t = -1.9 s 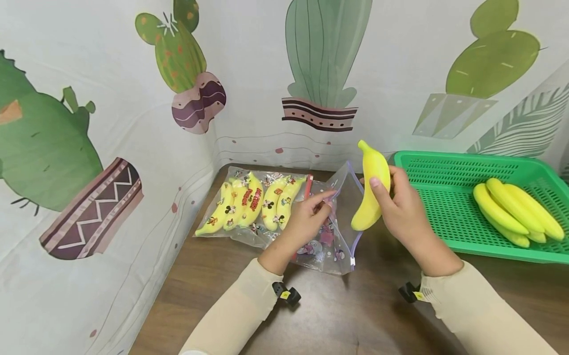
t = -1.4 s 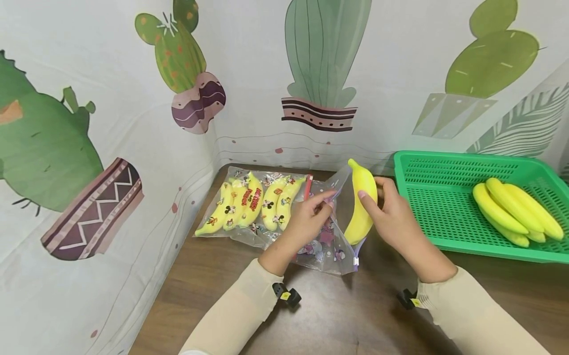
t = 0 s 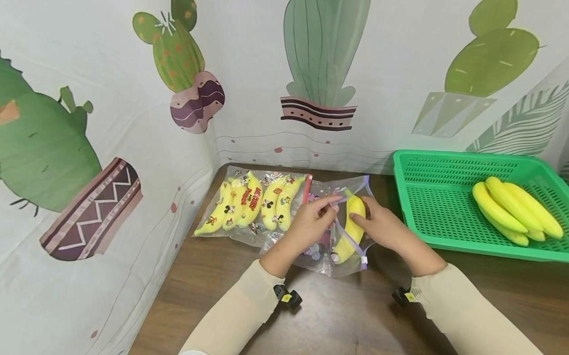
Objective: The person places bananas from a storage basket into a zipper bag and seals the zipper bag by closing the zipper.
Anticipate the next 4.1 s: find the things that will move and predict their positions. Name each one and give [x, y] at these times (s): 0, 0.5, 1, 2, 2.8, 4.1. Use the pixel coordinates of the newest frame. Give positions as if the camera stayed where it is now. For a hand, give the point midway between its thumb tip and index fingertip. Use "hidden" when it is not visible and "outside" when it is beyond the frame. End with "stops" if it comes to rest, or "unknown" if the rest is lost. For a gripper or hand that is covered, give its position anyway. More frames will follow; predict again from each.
single yellow banana: [353, 230] [347, 237] stops
right hand: [357, 207] [352, 213] [350, 219] [350, 220] [352, 222] [364, 213]

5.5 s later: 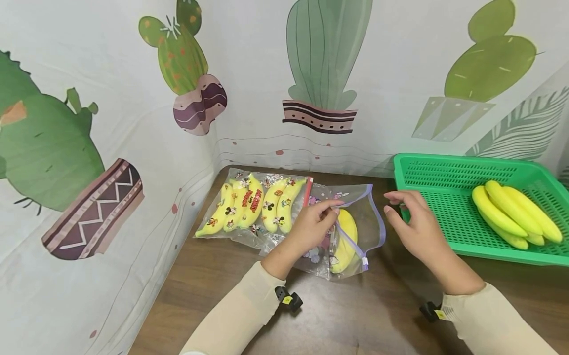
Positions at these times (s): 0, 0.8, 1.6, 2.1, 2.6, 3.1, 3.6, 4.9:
right hand: [389, 202] [407, 196] [421, 195] [428, 196] [439, 195] [451, 193] [462, 193] [498, 197]

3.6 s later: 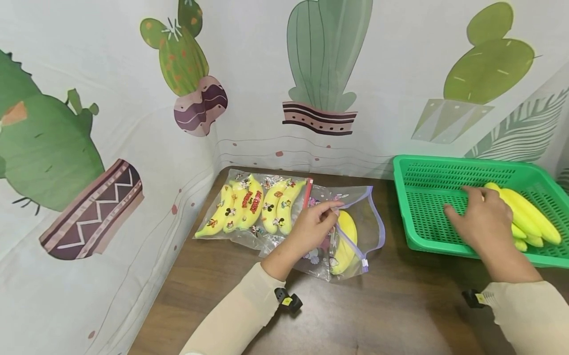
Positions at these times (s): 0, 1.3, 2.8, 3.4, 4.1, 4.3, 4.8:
bunch of yellow bananas: [523, 215] [505, 210] [490, 215] [482, 214] [480, 206] [480, 200] [478, 197]
right hand: [461, 195] [497, 199] [502, 202] [495, 200] [496, 193] [494, 191] [490, 186]

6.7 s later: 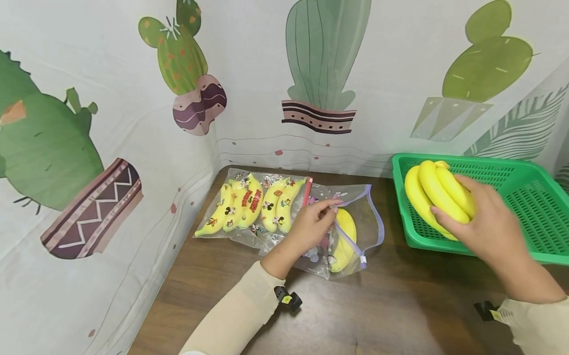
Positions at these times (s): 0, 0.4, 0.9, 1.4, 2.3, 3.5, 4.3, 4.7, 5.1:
bunch of yellow bananas: [439, 199] [430, 199] [416, 206] [404, 217] [383, 235] [370, 232] [367, 231] stops
left hand: [343, 206] [342, 205] [340, 204] [340, 204] [340, 204] [348, 213] [351, 215] [354, 218] [356, 219]
right hand: [449, 195] [440, 200] [426, 209] [413, 220] [389, 237] [374, 233] [372, 235] [369, 241] [366, 236]

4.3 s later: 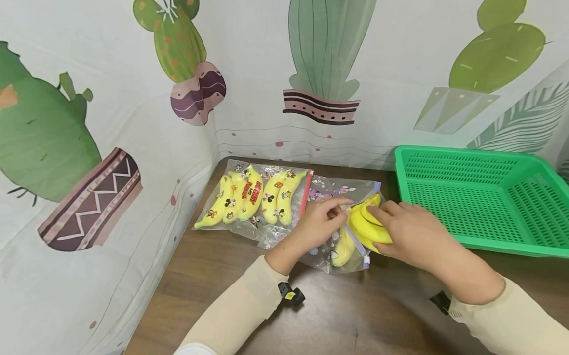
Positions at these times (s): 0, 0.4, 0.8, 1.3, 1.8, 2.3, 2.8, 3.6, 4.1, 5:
bunch of yellow bananas: [369, 225] [367, 225] [366, 224] [363, 221] [360, 220] [364, 223] [363, 223] [351, 213] [343, 209] [327, 200]
clear bag with purple zipper: [334, 224] [334, 224] [335, 224] [334, 223] [333, 220] [333, 220] [334, 221] [333, 220] [332, 218] [326, 214]
left hand: [353, 208] [356, 212] [358, 213] [356, 215] [351, 222] [351, 222] [355, 225] [356, 223] [356, 222] [353, 218]
right hand: [374, 228] [371, 234] [368, 229] [366, 225] [361, 222] [374, 232] [373, 235] [359, 228] [356, 226] [342, 219]

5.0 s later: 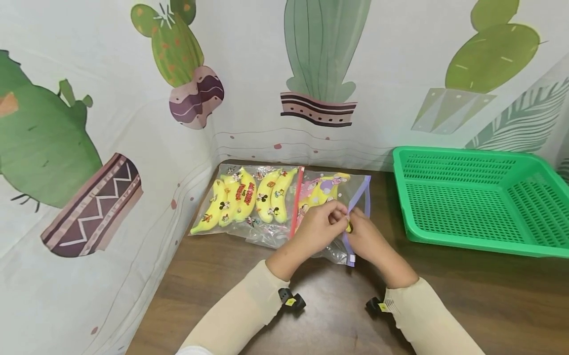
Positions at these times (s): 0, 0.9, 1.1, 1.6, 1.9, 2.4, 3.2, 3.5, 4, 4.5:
bunch of yellow bananas: [325, 201] [322, 203] [322, 203] [322, 203] [326, 203] [333, 205] [337, 199] stops
clear bag with purple zipper: [324, 216] [324, 218] [324, 218] [325, 217] [327, 215] [336, 209] [343, 197] stops
left hand: [351, 219] [351, 216] [349, 214] [348, 209] [345, 206] [347, 195] [353, 210] stops
right hand: [341, 221] [347, 234] [353, 246] [352, 250] [350, 241] [355, 217] [360, 210] [360, 210] [358, 211] [355, 214]

